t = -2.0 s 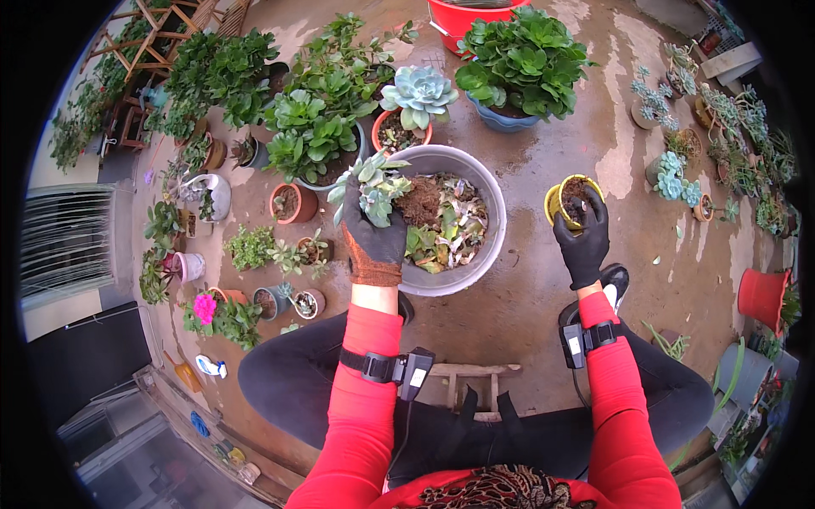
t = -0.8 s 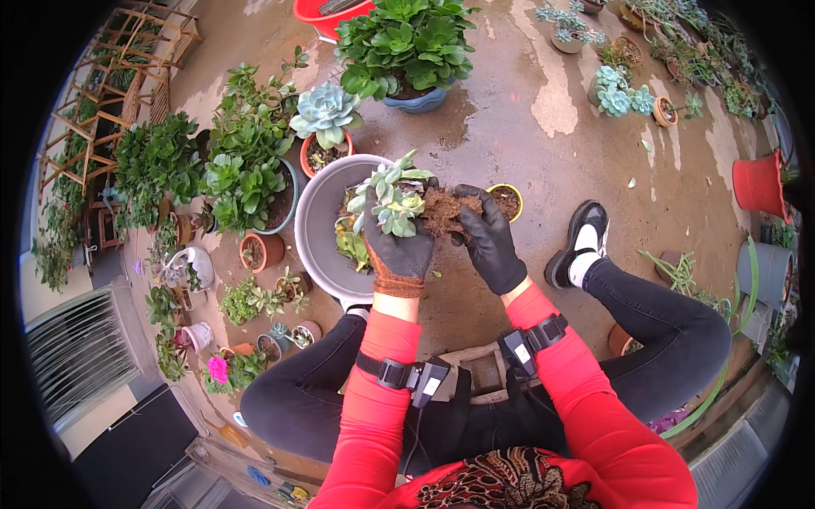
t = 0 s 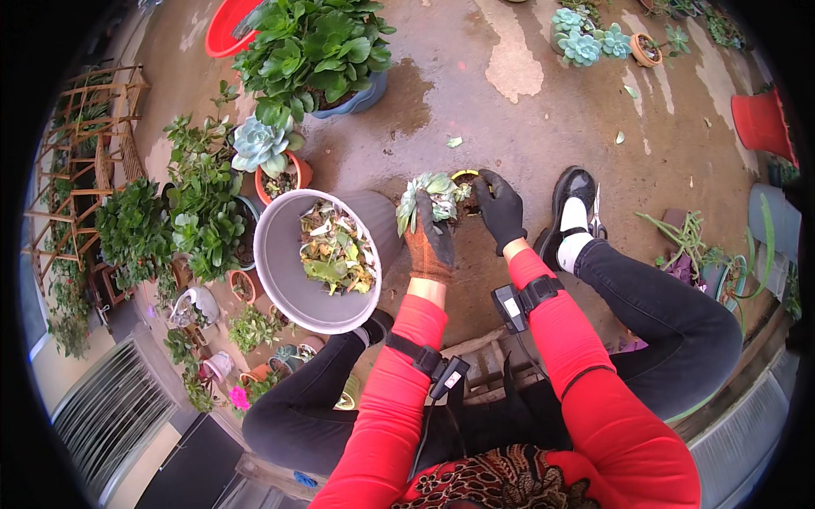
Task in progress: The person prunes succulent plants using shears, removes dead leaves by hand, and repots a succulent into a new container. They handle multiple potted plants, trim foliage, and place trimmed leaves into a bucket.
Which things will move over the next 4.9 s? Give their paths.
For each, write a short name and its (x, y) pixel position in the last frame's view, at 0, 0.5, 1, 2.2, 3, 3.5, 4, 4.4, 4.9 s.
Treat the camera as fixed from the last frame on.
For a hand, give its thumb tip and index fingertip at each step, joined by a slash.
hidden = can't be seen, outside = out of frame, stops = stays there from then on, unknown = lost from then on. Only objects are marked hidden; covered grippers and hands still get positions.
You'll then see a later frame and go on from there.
pale green succulent with root ball: (436, 200) (428, 200) (236, 265) (177, 284) (183, 274) (202, 274) (198, 265) (186, 273) (171, 264)
left hand: (426, 196)/(427, 183) (398, 191)/(413, 175) (193, 289)/(207, 244) (175, 317)/(178, 274) (179, 287)/(179, 266) (191, 288)/(190, 270) (234, 297)/(196, 267) (220, 286)/(191, 261) (191, 309)/(171, 269)
right hand: (477, 183)/(482, 175) (466, 190)/(461, 172) (280, 285)/(274, 245) (193, 300)/(193, 260) (210, 301)/(208, 274) (211, 284)/(199, 267) (246, 291)/(197, 270) (231, 298)/(189, 273) (221, 275)/(210, 264)

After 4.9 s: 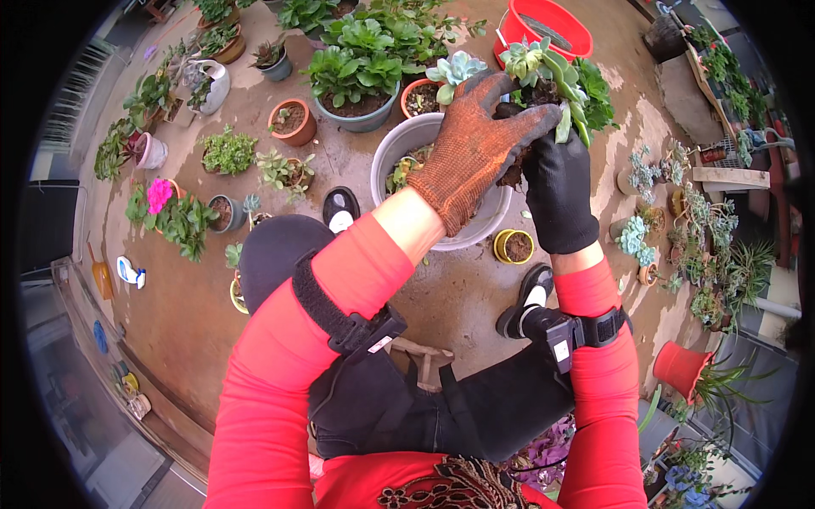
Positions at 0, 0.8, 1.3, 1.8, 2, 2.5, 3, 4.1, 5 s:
pale green succulent with root ball: (545, 89) (523, 105) (524, 105) (544, 100) (544, 99) (538, 105) (536, 112) (540, 104) (547, 108)
left hand: (552, 126)/(536, 86) (511, 114)/(517, 102) (497, 109)/(496, 98) (525, 99)/(525, 64) (518, 110)/(513, 81) (515, 114)/(523, 88) (527, 111)/(519, 89) (526, 106)/(514, 92) (498, 139)/(521, 124)
right hand: (528, 131)/(518, 113) (528, 125)/(509, 109) (532, 126)/(506, 114) (546, 112)/(520, 107) (540, 117)/(523, 109) (529, 131)/(513, 123) (531, 126)/(513, 114) (526, 130)/(516, 115) (559, 125)/(536, 115)

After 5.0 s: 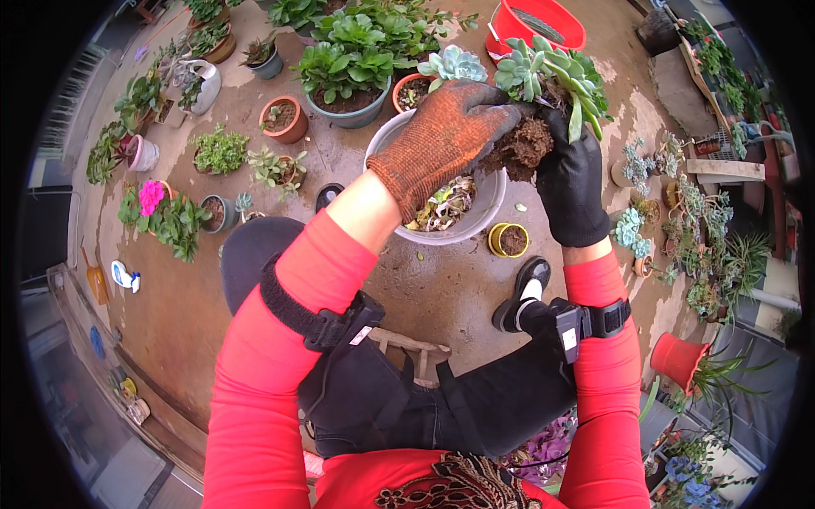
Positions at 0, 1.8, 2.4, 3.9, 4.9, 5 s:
pale green succulent with root ball: (541, 99) (494, 124) (461, 108) (451, 126) (490, 129) (495, 132)
left hand: (493, 131)/(515, 116) (473, 138)/(504, 120) (441, 113)/(464, 82) (448, 110)/(458, 111) (486, 146)/(489, 132) (496, 141)/(495, 130)
right hand: (554, 117)/(530, 107) (514, 148)/(497, 118) (547, 150)/(530, 125) (538, 340)/(537, 345) (505, 267)/(505, 236) (507, 259)/(507, 228)

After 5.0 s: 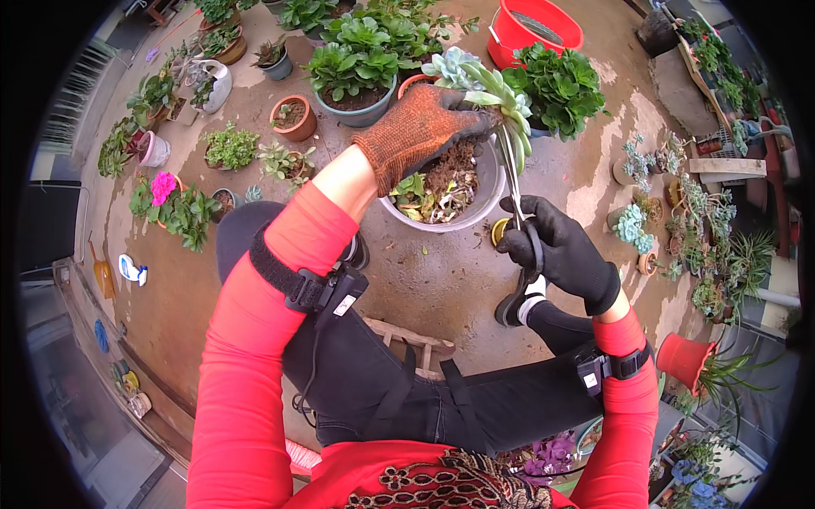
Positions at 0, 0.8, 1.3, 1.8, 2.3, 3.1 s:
pale green succulent with root ball: (490, 117) (504, 115) (513, 116) (527, 125) (538, 131) (535, 130)
black-handled scissors: (517, 207) (526, 187) (532, 191) (541, 192) (546, 198) (546, 199)
left hand: (490, 124)/(490, 117) (494, 137)/(490, 125) (502, 142)/(495, 128) (513, 149)/(505, 134) (512, 155)/(513, 136) (507, 151)/(512, 136)
right hand: (506, 238)/(506, 210) (519, 213)/(508, 196) (524, 212)/(519, 191) (519, 216)/(523, 182) (517, 213)/(531, 172) (522, 207)/(537, 194)

